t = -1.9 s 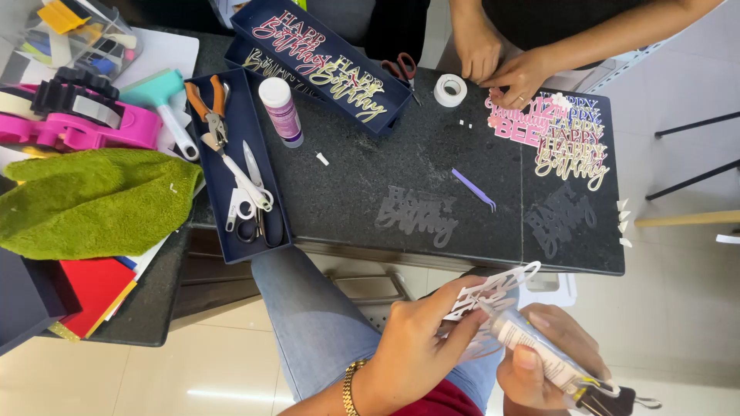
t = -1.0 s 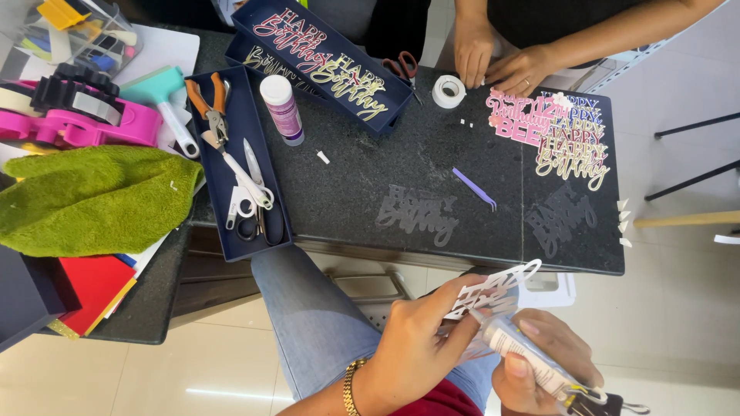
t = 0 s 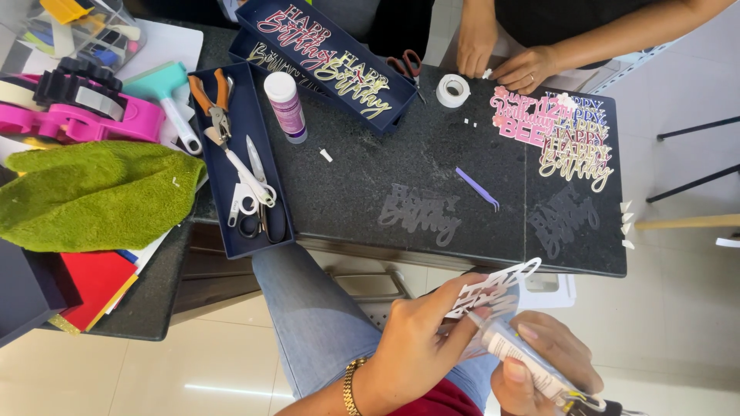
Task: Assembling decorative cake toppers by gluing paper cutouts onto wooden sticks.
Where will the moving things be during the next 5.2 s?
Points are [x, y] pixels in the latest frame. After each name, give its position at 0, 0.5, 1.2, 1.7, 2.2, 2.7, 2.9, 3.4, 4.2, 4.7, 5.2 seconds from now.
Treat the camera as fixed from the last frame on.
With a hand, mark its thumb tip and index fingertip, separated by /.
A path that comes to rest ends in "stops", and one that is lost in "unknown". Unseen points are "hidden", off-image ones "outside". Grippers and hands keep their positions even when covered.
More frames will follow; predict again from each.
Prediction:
white Happy Birthday paper cutout: [490, 290] [491, 292] [490, 292] [490, 293] [488, 292] [441, 262] [443, 255] [484, 278] [485, 281] [484, 284] [479, 283]
glue tube with black binder clip: [531, 363] [542, 361] [549, 359] [541, 357] [538, 359] [584, 336] [577, 336] [524, 355] [529, 348] [535, 343] [538, 347]
left hand: [481, 312]/[484, 281] [478, 316]/[484, 283] [483, 314]/[483, 282] [478, 315]/[483, 282] [472, 314]/[481, 280] [439, 270]/[429, 240] [440, 269]/[431, 241] [467, 311]/[476, 279] stops
right hand: [516, 355]/[525, 331] [528, 350]/[536, 327] [536, 349]/[545, 328] [525, 347]/[536, 324] [521, 349]/[528, 325] [576, 327]/[601, 325] [566, 324]/[607, 315] [509, 350]/[529, 329] [514, 343]/[534, 322] [520, 337]/[541, 321] [522, 344]/[543, 325]

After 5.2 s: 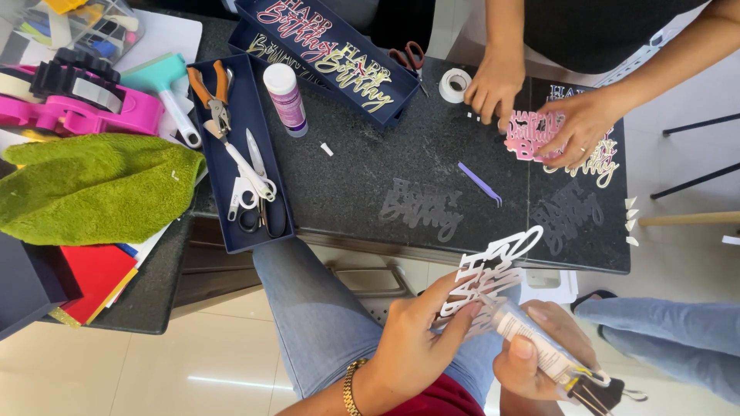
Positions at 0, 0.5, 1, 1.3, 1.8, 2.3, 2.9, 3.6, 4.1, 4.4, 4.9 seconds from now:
glue tube with black binder clip: [542, 346] [533, 352] [526, 351] [525, 349] [519, 347] [530, 349] [539, 346] [547, 342] [551, 335] stops
right hand: [526, 342]/[547, 323] [518, 344]/[538, 324] [510, 344]/[526, 325] [511, 343]/[529, 325] [501, 341]/[515, 318] [514, 340]/[530, 320] [523, 341]/[544, 327] [535, 336]/[558, 324] [538, 327]/[563, 319] stops

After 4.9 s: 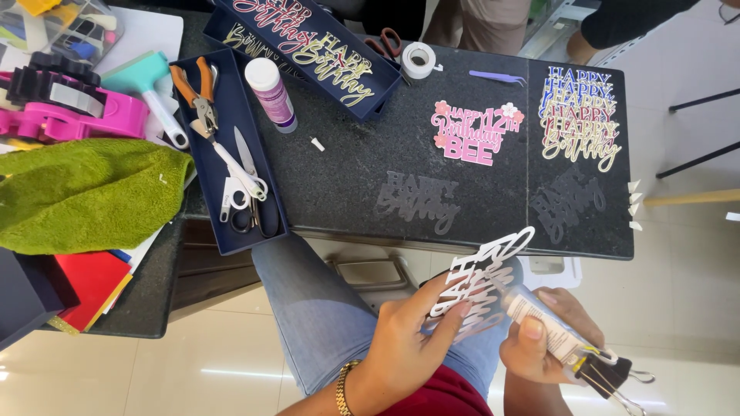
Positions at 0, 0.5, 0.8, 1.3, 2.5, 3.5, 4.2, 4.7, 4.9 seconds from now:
glue tube with black binder clip: [552, 329] [564, 323] [562, 327] [567, 323] [562, 333] [577, 327] [555, 339] [546, 344] [545, 344]
right hand: [538, 321]/[562, 310] [556, 314]/[582, 309] [548, 320]/[572, 310] [556, 314]/[582, 309] [546, 326]/[569, 312] [566, 319]/[595, 315] [541, 331]/[564, 318] [529, 338]/[554, 323] [527, 338]/[553, 325]

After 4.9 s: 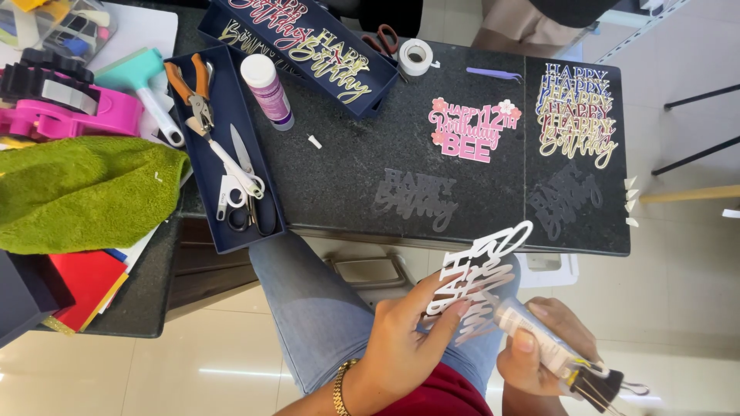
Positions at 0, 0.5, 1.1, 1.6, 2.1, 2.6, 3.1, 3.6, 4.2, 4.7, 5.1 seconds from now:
white Happy Birthday paper cutout: [476, 282] [475, 282] [474, 281] [475, 280] [474, 278] [473, 276] [467, 276] [478, 269] [476, 267] [476, 267] [460, 254]
glue tube with black binder clip: [543, 340] [561, 331] [572, 331] [554, 338] [546, 345] [540, 350] [619, 336] [530, 324] [524, 319] [519, 313] [529, 329]
left hand: [463, 306]/[462, 272] [462, 307]/[463, 275] [459, 303]/[460, 273] [462, 305]/[464, 273] [461, 304]/[461, 274] [460, 303]/[459, 271] [451, 294]/[452, 264] [455, 303]/[453, 263] [452, 300]/[451, 263] [450, 304]/[446, 251] [450, 288]/[446, 252]
right hand: [526, 334]/[552, 321] [548, 325]/[572, 316] [562, 324]/[587, 317] [541, 329]/[564, 322] [527, 336]/[553, 327] [524, 341]/[548, 329] [604, 329]/[641, 318] [475, 304]/[506, 314] [472, 300]/[495, 307] [470, 308]/[492, 300] [724, 354]/[730, 371]

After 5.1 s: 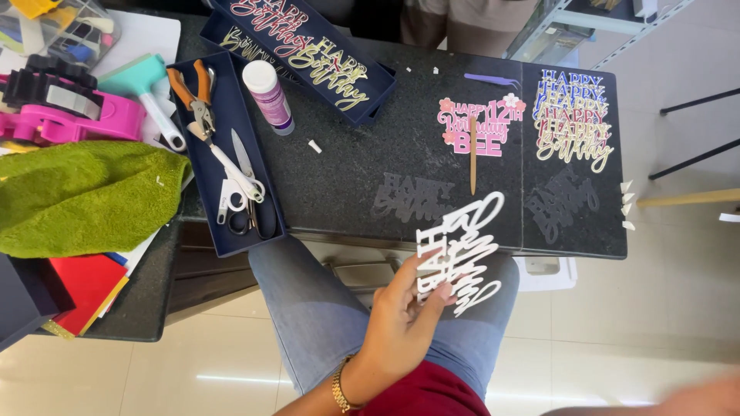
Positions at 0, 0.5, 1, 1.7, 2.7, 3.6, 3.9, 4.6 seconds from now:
white Happy Birthday paper cutout: [459, 255] [450, 253] [488, 272] [491, 276] [485, 270] [474, 262] [477, 264] [478, 270]
glue tube with black binder clip: [527, 330] [538, 348] [550, 368] [546, 364] [533, 362] [531, 351] [522, 347] [526, 352]
left hand: [448, 290]/[445, 254] [436, 277]/[440, 258] [472, 309]/[479, 292] [468, 313]/[473, 279] [467, 312]/[469, 274] [456, 304]/[459, 255] [456, 307]/[461, 257] [455, 310]/[463, 263]
right hand: [721, 356]/[727, 372] [704, 314]/[698, 330] [543, 355]/[533, 324] [535, 345]/[532, 319] [520, 346]/[514, 322] [520, 338]/[517, 314] stops

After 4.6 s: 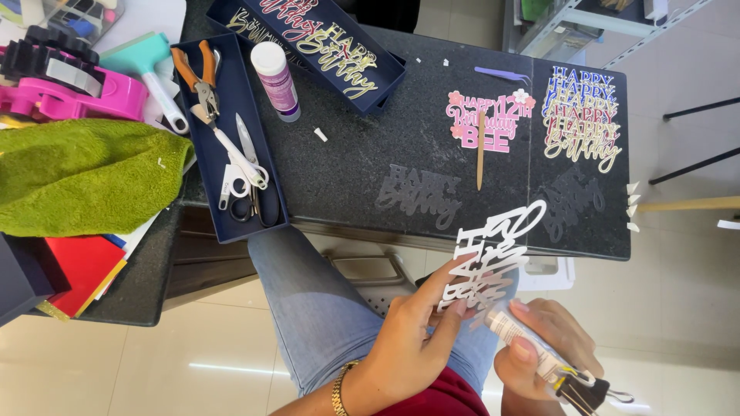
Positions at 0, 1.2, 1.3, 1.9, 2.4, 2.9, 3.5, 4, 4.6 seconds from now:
white Happy Birthday paper cutout: [488, 263] [488, 261] [486, 258] [488, 259] [447, 244] [464, 239] [471, 243] stops
glue tube with black binder clip: [533, 348] [504, 348] [507, 348] [518, 346] [562, 320] [520, 340] [521, 332] [529, 340] [536, 341]
left hand: [463, 303]/[473, 255] [454, 305]/[471, 259] [455, 303]/[470, 257] [463, 304]/[474, 259] [434, 282]/[438, 256] [449, 291]/[460, 253] [452, 296]/[465, 256] stops
right hand: [524, 335]/[519, 308] [493, 337]/[492, 311] [497, 340]/[492, 313] [511, 337]/[508, 309] [552, 325]/[560, 299] [506, 327]/[508, 303] [508, 320]/[509, 297] [513, 326]/[514, 303] [520, 325]/[521, 303]

